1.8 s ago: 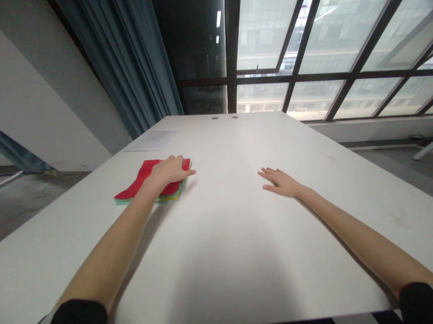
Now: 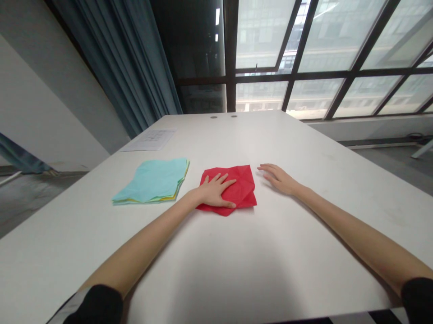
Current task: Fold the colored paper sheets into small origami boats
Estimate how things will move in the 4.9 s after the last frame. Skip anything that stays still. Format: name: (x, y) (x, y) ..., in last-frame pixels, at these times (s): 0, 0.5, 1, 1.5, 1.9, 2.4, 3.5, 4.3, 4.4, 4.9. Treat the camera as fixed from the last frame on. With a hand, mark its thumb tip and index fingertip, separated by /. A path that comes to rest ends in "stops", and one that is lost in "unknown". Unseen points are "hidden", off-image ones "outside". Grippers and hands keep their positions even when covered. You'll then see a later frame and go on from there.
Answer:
red paper sheet: (229, 188) (239, 184) (240, 183) (241, 180) (242, 180) (241, 180) (243, 182) (243, 188) stops
right hand: (264, 176)/(256, 169) (260, 188)/(254, 174) (262, 186)/(255, 174) (264, 180)/(258, 174) (264, 181)/(262, 170) (264, 182)/(261, 176) (265, 177)/(261, 176) (267, 180)/(260, 182) stops

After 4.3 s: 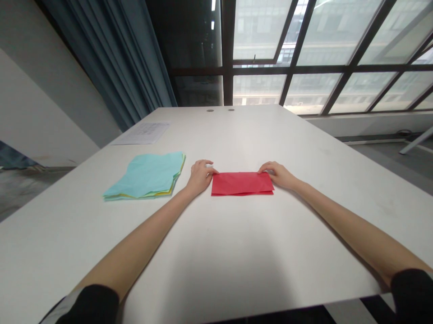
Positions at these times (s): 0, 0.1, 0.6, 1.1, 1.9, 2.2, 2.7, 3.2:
left hand: (212, 174)/(219, 174) (211, 174)/(219, 174) (221, 176)/(218, 175) (222, 180)/(220, 174) (233, 186)/(228, 182) (234, 186)/(232, 182) (244, 189)/(238, 174) (239, 187)/(232, 172)
right hand: (266, 174)/(258, 176) (267, 174)/(258, 176) (264, 174)/(257, 176) (258, 180)/(258, 174) (250, 181)/(256, 181) (251, 179)/(244, 177) (243, 184)/(241, 172) (244, 185)/(243, 170)

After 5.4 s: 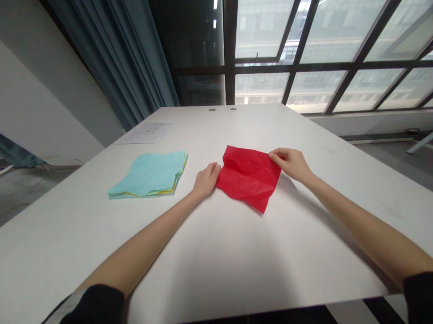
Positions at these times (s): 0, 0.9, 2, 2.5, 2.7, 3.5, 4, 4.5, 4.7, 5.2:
left hand: (217, 166)/(218, 164) (229, 181)/(223, 171) (221, 175)/(218, 169) (220, 175)/(219, 170) (220, 175)/(219, 172) (217, 172)/(218, 170) unknown
right hand: (272, 155)/(268, 158) (272, 173)/(258, 169) (265, 175)/(263, 168) (265, 175)/(264, 166) (267, 173)/(264, 169) (267, 172)/(265, 169) (269, 171)/(262, 167) (268, 171)/(262, 167) (269, 172)/(263, 170) (274, 172)/(262, 174)

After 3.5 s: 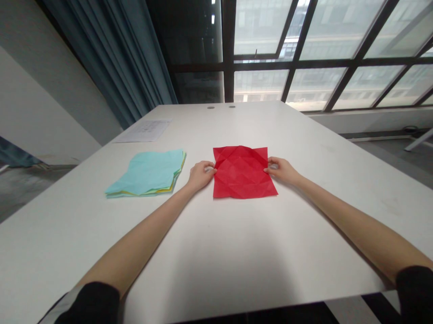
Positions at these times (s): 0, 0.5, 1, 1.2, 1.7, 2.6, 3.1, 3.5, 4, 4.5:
red paper sheet: (242, 172) (244, 174) (243, 174) (243, 176) (243, 181) stops
right hand: (265, 170)/(263, 167) (267, 168)/(260, 165) (266, 169)/(260, 164) (267, 169)/(262, 167) (272, 169)/(260, 172) (247, 180)/(247, 177) (245, 185)/(242, 171) (247, 185)/(246, 168) (255, 182)/(255, 166) (268, 194)/(254, 170)

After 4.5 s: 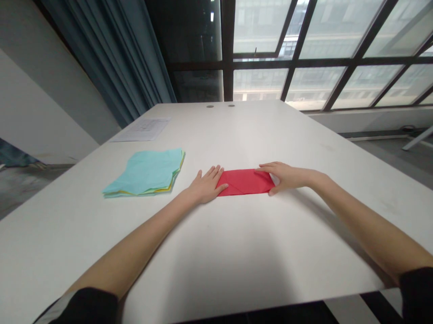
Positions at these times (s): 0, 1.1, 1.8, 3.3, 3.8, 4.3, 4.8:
red paper sheet: (242, 182) (247, 177) (243, 178) (242, 170) (242, 169) (243, 180) (243, 180)
right hand: (269, 195)/(255, 171) (272, 157)/(273, 157) (269, 168)/(266, 163) (270, 168)/(270, 166) (271, 167)/(269, 167) (273, 168)/(269, 168) (272, 165)/(264, 167)

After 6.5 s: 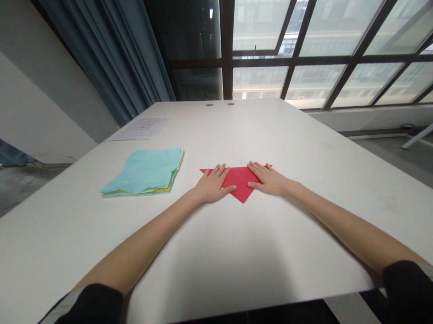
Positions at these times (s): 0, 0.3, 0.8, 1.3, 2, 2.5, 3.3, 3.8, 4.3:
red paper sheet: (239, 181) (239, 180) (238, 180) (238, 182) (241, 170) (246, 167) (239, 172) stops
left hand: (236, 187)/(229, 168) (228, 184)/(220, 165) (227, 185)/(219, 165) (227, 184)/(221, 165) (214, 164)/(211, 155) (225, 181)/(219, 167) (212, 172)/(211, 166) stops
right hand: (248, 184)/(246, 165) (252, 182)/(253, 163) (255, 189)/(250, 163) (252, 181)/(248, 180) (259, 159)/(259, 163) (271, 157)/(270, 156) (263, 165)/(261, 165) (263, 168)/(263, 160) (264, 168)/(265, 162)

